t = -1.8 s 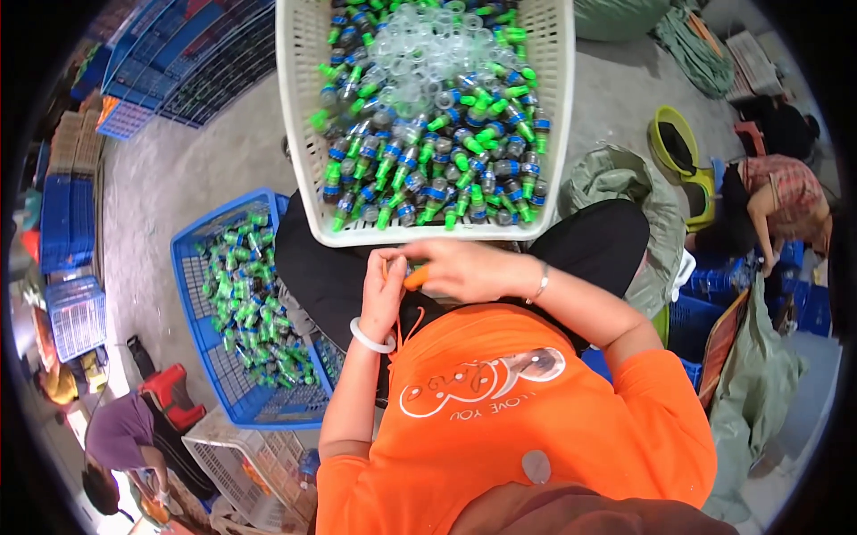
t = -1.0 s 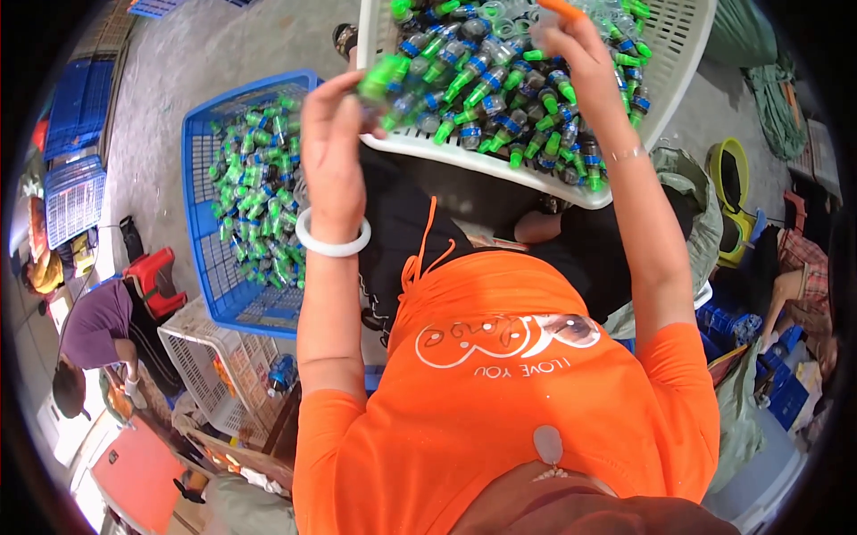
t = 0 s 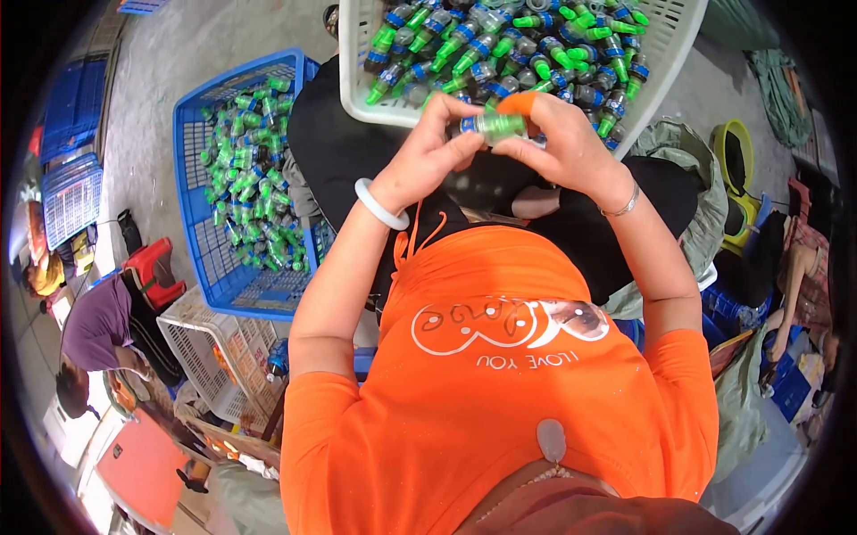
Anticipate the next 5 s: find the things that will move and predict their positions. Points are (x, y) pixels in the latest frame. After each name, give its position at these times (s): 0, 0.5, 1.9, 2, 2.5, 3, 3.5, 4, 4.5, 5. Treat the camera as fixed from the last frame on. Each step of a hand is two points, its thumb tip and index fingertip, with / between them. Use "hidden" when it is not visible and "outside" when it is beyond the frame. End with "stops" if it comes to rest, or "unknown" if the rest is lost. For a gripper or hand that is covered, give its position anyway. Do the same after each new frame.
small dark bottle with green tip and blue band: (487, 126) (469, 138) hidden hidden hidden hidden hidden hidden hidden hidden
small dark bottle with green tip and blue band: hidden hidden (481, 80) (486, 83) (479, 109) hidden hidden hidden hidden hidden
clear plastic cap: hidden hidden (504, 75) (508, 79) (502, 110) hidden hidden hidden hidden hidden
small dark bottle with green tip and blue band: hidden hidden hidden hidden hidden hidden hidden hidden (412, 35) (501, 61)
left hand: (480, 140)/(477, 118) (469, 154)/(457, 125) (485, 95)/(473, 70) (488, 96)/(477, 69) (473, 125)/(471, 99) (389, 90)/(379, 71) (463, 40)/(464, 23) (484, 56)/(484, 41) (426, 44)/(422, 22) (437, 33)/(432, 36)
right hand: (503, 136)/(509, 111) (489, 142)/(491, 117) (513, 76)/(501, 61) (514, 80)/(503, 68) (486, 131)/(489, 94) (523, 12)/outside (575, 32)/(580, 19) (636, 100)/(641, 89) (769, 293)/(772, 282) (785, 303)/(792, 290)

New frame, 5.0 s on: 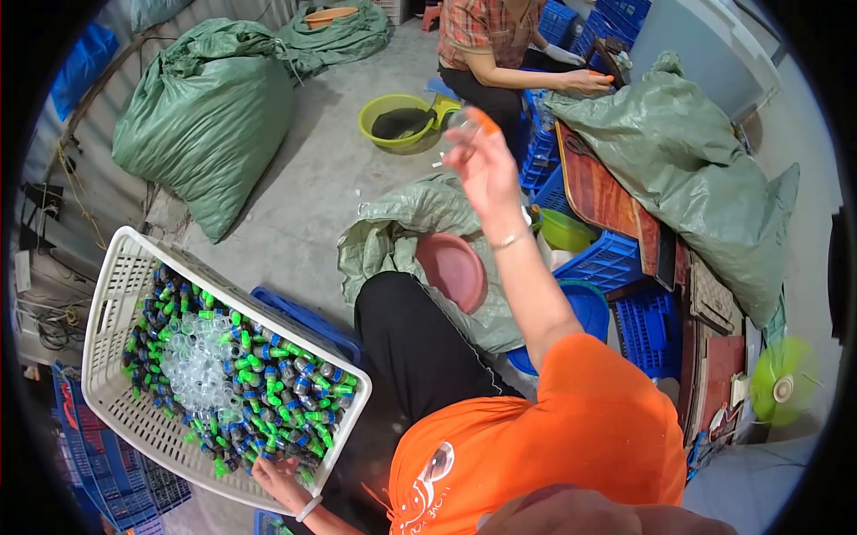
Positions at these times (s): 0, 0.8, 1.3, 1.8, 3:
small dark bottle with green tip and blue band: (279, 435) (330, 367) (342, 397) (337, 409) (355, 446)
clear plastic cap: (459, 126) hidden hidden (330, 370) (357, 432)
left hand: (260, 458)/(263, 455) (325, 385)/(324, 355) (337, 410)/(334, 387) (333, 421)/(330, 407) (363, 450)/(351, 443)
right hand: (482, 129)/(468, 112) (282, 150)/(273, 151) (338, 164)/(321, 164) (335, 362)/(326, 361) (356, 443)/(367, 438)

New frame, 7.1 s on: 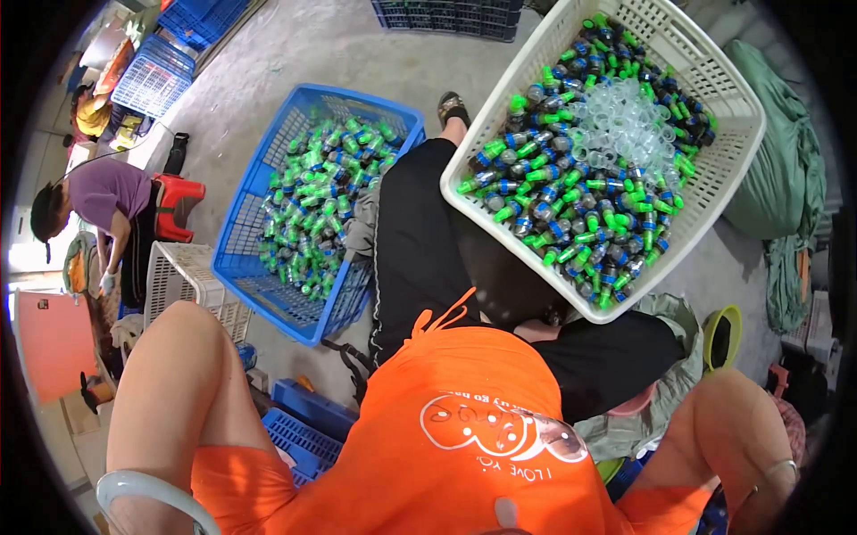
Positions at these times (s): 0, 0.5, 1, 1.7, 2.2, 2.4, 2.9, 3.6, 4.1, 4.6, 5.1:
small dark bottle with green tip and blue band: hidden hidden hidden (554, 198) (568, 227) (563, 240) (447, 180) hidden hidden hidden hidden
clear plastic cap: hidden hidden hidden (631, 189) (581, 232) (576, 246) (462, 180) hidden hidden hidden hidden
small dark bottle with green tip and blue band: hidden hidden hidden hidden hidden hidden hidden hidden (488, 184) (549, 227) (564, 258)

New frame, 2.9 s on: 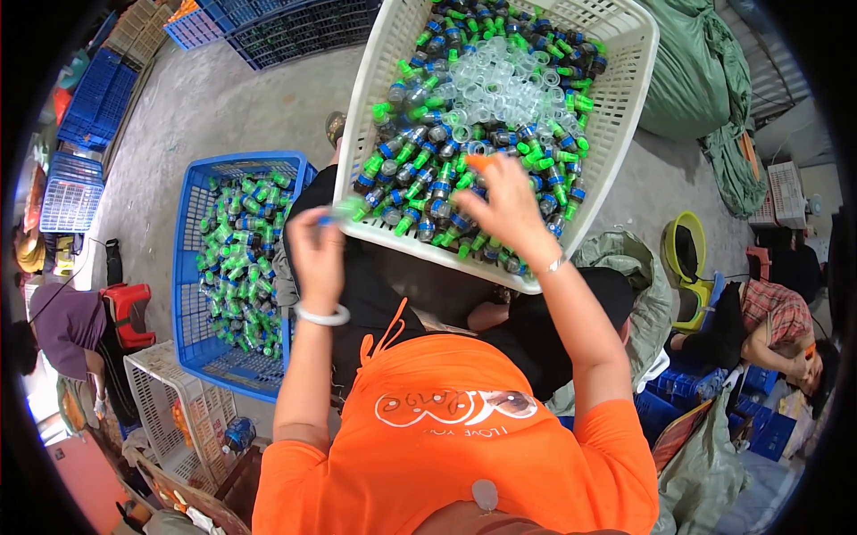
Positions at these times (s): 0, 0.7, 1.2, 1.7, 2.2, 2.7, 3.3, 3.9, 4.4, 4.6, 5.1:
small dark bottle with green tip and blue band: hidden hidden (380, 200) (451, 221) (475, 247) (467, 254) hidden hidden hidden hidden hidden
small dark bottle with green tip and blue band: hidden hidden hidden hidden hidden hidden hidden hidden (450, 228) (450, 246) (434, 265)
clear plastic cap: hidden hidden hidden hidden hidden hidden hidden (491, 204) (466, 228) (465, 246) (447, 263)
left hand: (334, 224)/(325, 210) (418, 213)/(418, 198) (386, 204)/(381, 187) (461, 232)/(455, 211) (481, 256)/(480, 233) (464, 269)/(464, 244) (393, 208)/(393, 191) (414, 197)/(414, 169) (447, 241)/(449, 217) (449, 254)/(448, 228) (438, 282)/(435, 249)
right hand: (461, 195)/(471, 163) (476, 161)/(480, 144) (435, 170)/(438, 157) (492, 229)/(482, 204) (489, 245)/(487, 232) (474, 267)/(477, 242) (496, 137)/(500, 119) (492, 215)/(497, 190) (464, 239)/(463, 215) (461, 250)/(460, 235) (447, 267)/(461, 269)

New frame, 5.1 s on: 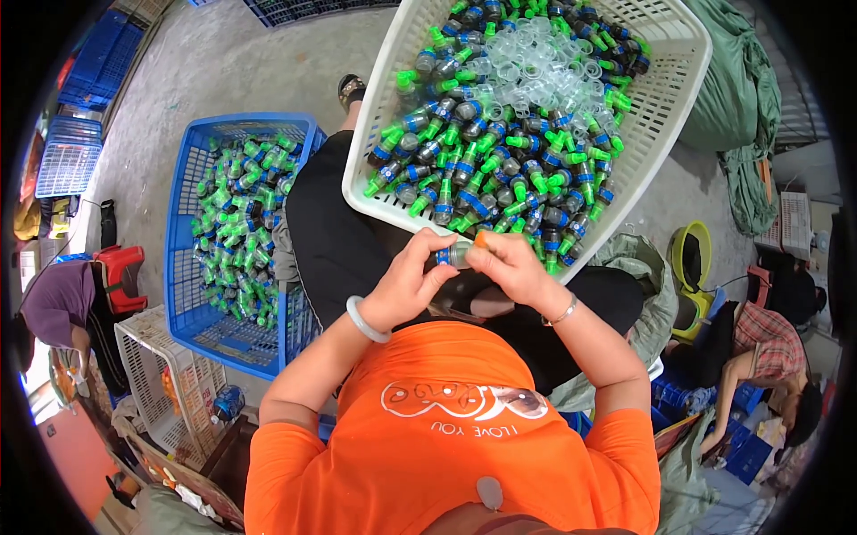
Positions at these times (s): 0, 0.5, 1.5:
left hand: (453, 273)/(453, 239) (267, 224)/(254, 210) (451, 226)/(456, 211)
right hand: (465, 259)/(478, 262) (506, 128)/(521, 106) (477, 214)/(475, 200)

